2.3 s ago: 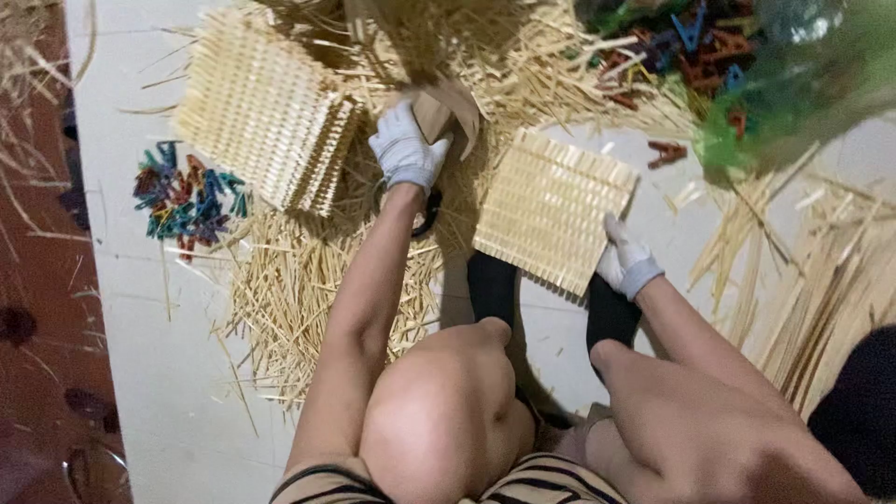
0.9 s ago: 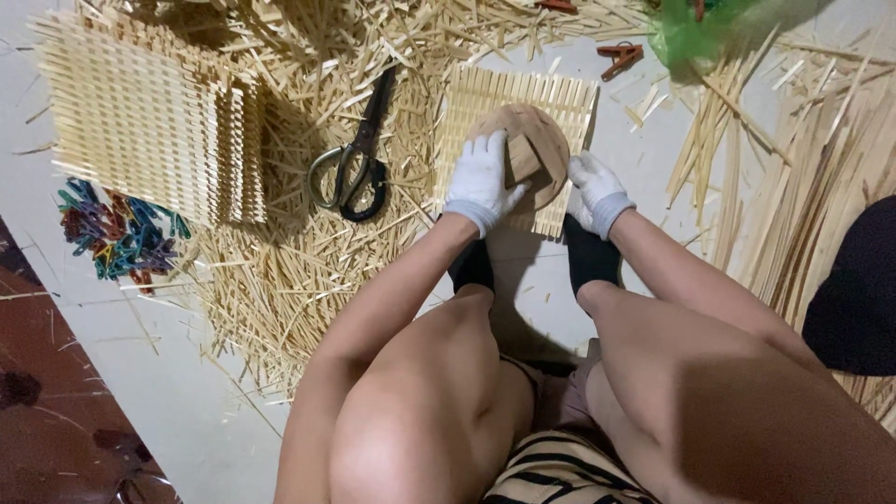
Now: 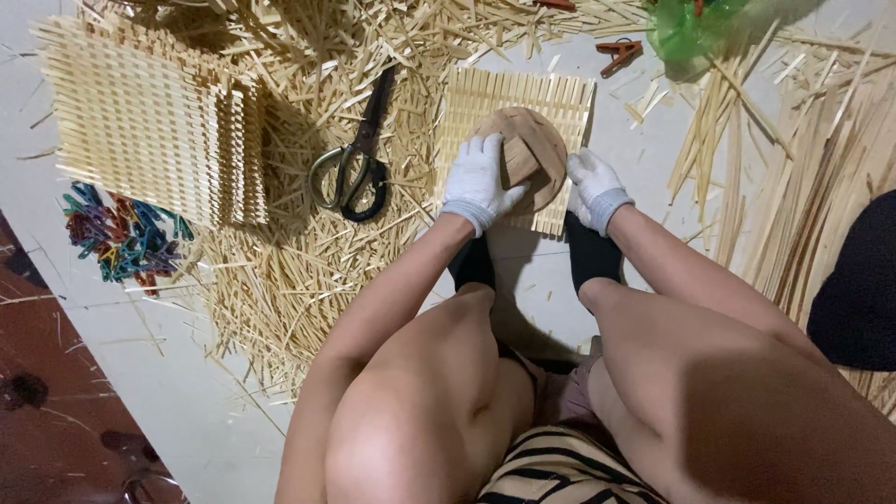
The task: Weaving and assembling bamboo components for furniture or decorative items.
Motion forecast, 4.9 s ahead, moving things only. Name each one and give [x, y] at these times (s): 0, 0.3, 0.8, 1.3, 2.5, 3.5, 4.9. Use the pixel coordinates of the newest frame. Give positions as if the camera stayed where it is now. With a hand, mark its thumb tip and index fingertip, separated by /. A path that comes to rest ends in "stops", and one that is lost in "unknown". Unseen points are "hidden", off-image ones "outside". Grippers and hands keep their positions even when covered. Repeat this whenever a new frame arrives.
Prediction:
square woven bamboo mat: [515, 147] [514, 148] [516, 148] [517, 146] [559, 146] [564, 147] [510, 145]
round wooden template: [519, 160] [520, 159] [519, 155] [519, 153] [561, 168] [562, 166] hidden
left hand: [523, 189]/[497, 136] [523, 188]/[498, 135] [522, 184]/[500, 129] [522, 182]/[496, 122] [384, 76]/[391, 82] [415, 63]/[389, 51] [274, 270]/[232, 275]
right hand: [570, 155]/[574, 148] [569, 154]/[577, 147] [568, 157]/[563, 150] [590, 133]/[554, 139] [602, 156]/[591, 149] [602, 158]/[600, 155] [537, 159]/[502, 155]

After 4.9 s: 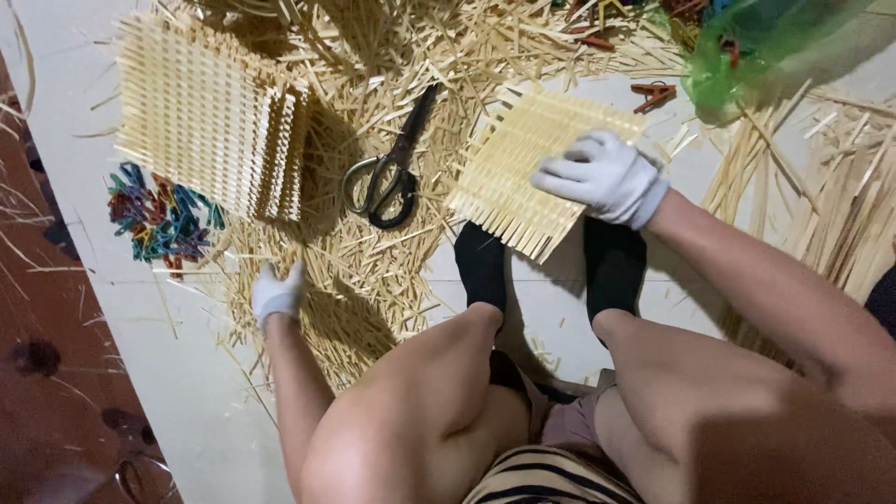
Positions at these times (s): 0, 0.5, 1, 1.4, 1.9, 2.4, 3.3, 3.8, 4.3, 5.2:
square woven bamboo mat: [546, 168] [573, 180] [564, 183] stops
left hand: [302, 265]/[263, 265] [532, 209]/[554, 184] [541, 159]/[527, 102] [544, 164]/[534, 104] [544, 157]/[531, 108] [547, 154]/[520, 90] [544, 154]/[550, 112] [528, 198]/[550, 162] [529, 237]/[550, 174] [521, 227]/[551, 179]
right hand: [570, 184]/[537, 177] [614, 198]/[570, 197] [586, 191]/[595, 107] [586, 190]/[605, 101] [591, 189]/[594, 104] [588, 191]/[601, 101] [592, 193]/[582, 115] [593, 201]/[582, 161] [571, 246]/[583, 170] [583, 243]/[583, 171]

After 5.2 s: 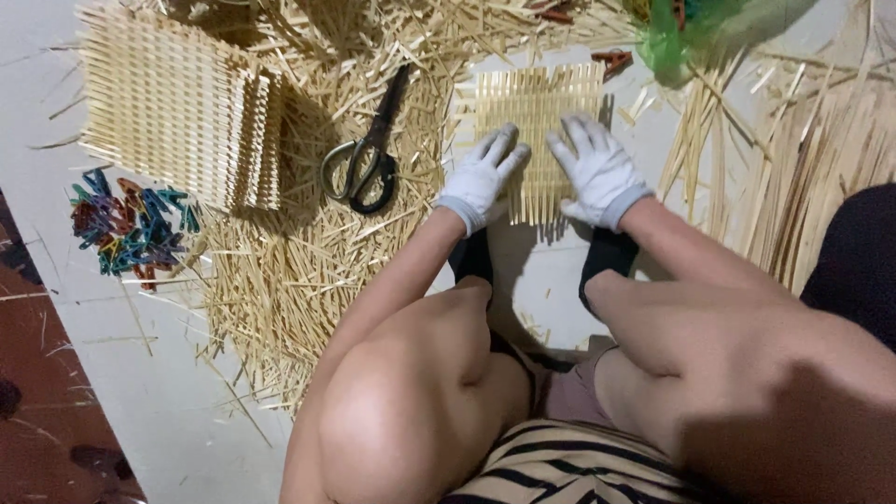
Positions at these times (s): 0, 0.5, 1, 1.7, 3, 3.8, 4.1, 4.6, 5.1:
left hand: [500, 195]/[525, 144] [502, 192]/[526, 147] [542, 206]/[536, 142] [536, 195]/[543, 149] [502, 158]/[473, 142] [392, 64]/[362, 56] outside outside outside
right hand: [561, 203]/[554, 132] [563, 202]/[550, 139] [543, 214]/[558, 128] [526, 121]/[529, 71] [569, 149]/[592, 125] [561, 153]/[534, 136] [566, 156]/[537, 135] [567, 160]/[536, 134] [573, 166]/[537, 137]

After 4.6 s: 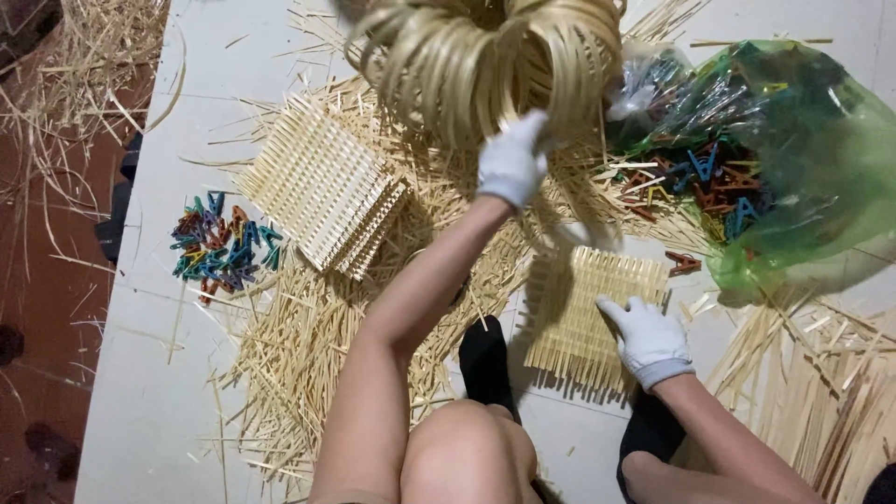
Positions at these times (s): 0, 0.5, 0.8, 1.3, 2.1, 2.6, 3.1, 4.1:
bundle of bamboo rings: [483, 56] [485, 22] [486, 8] [466, 9] [444, 1] outside outside outside
left hand: [537, 148]/[548, 130] [544, 51]/[556, 7] [551, 127]/[547, 97] [451, 130]/[475, 101] [467, 138]/[457, 89] [459, 103]/[433, 49] [374, 81]/[363, 57] [398, 85]/[373, 60]
right hand: [622, 331]/[600, 299] [627, 338]/[601, 302] [626, 324]/[604, 300] [619, 273]/[607, 242] [515, 78]/[548, 43] outside [566, 46]/[579, 18] [487, 127]/[518, 60]

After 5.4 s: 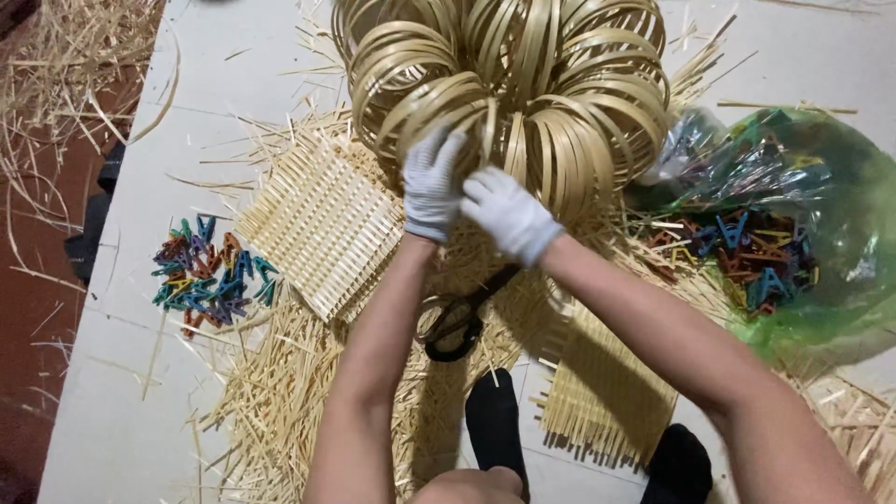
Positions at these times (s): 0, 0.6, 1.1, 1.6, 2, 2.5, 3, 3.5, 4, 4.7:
bundle of bamboo rings: [507, 87] [515, 79] [520, 85] [528, 87] [526, 92] [528, 90] [528, 95] [529, 97] [526, 96] [516, 95]
thin bamboo tie strip: hidden hidden hidden [513, 124] [526, 125] [527, 126] [524, 132] [530, 142] [514, 155] [513, 137]
left hand: [465, 154]/[460, 129] [446, 147]/[464, 111] [466, 179]/[477, 130] [471, 188]/[480, 174] [504, 185]/[488, 158] [506, 147]/[516, 149] [507, 140]/[515, 141] [494, 180]/[489, 169] [494, 183]/[496, 170] [484, 130]/[491, 135]
right hand: [495, 219]/[473, 205] [525, 163]/[520, 133] [510, 149]/[509, 114] [521, 151]/[511, 135] [523, 156]/[521, 140] [531, 140]/[528, 134] [534, 152]/[528, 132] [531, 165]/[524, 160] [529, 202]/[523, 191] [528, 168]/[527, 139]

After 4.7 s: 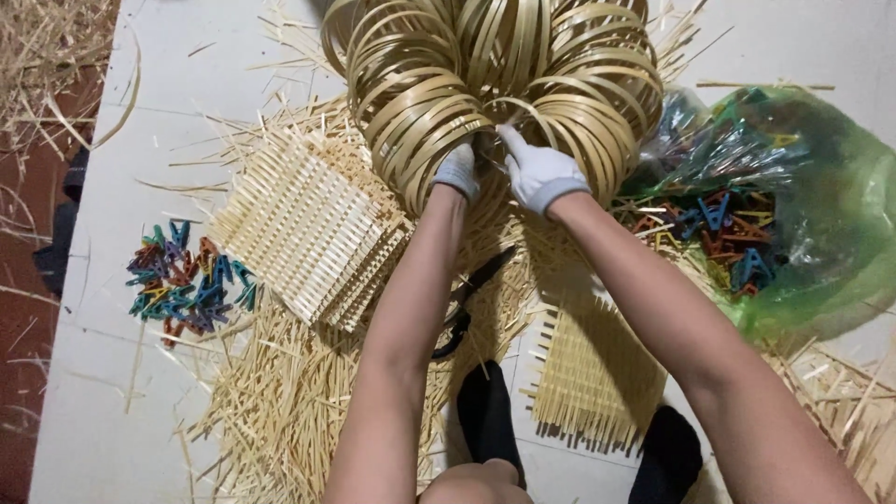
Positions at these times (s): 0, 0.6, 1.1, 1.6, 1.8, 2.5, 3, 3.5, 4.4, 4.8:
bundle of bamboo rings: [494, 87] [496, 90] [506, 90] [500, 100] [501, 97] [504, 103] [505, 104] [502, 105] [499, 111] [491, 113]
thin bamboo tie strip: [493, 130] [506, 147] [511, 150] [526, 200] [511, 208] [523, 206] [508, 220] [507, 231] hidden hidden
left hand: [463, 123]/[471, 128] [486, 119]/[507, 128] [477, 132]/[492, 137] [477, 161]/[483, 170] [466, 174]/[465, 182] [465, 198]/[470, 202] [458, 183]/[455, 192] [480, 244]/[485, 226] [456, 230]/[445, 243] [455, 225]/[438, 233]
right hand: [509, 161]/[507, 132] [514, 159]/[515, 152] [515, 164]/[523, 157] [535, 206]/[538, 195] [510, 224]/[518, 209] [504, 257]/[515, 255] [477, 294]/[491, 271] [509, 305]/[514, 279] outside/[707, 475] outside/[709, 494]

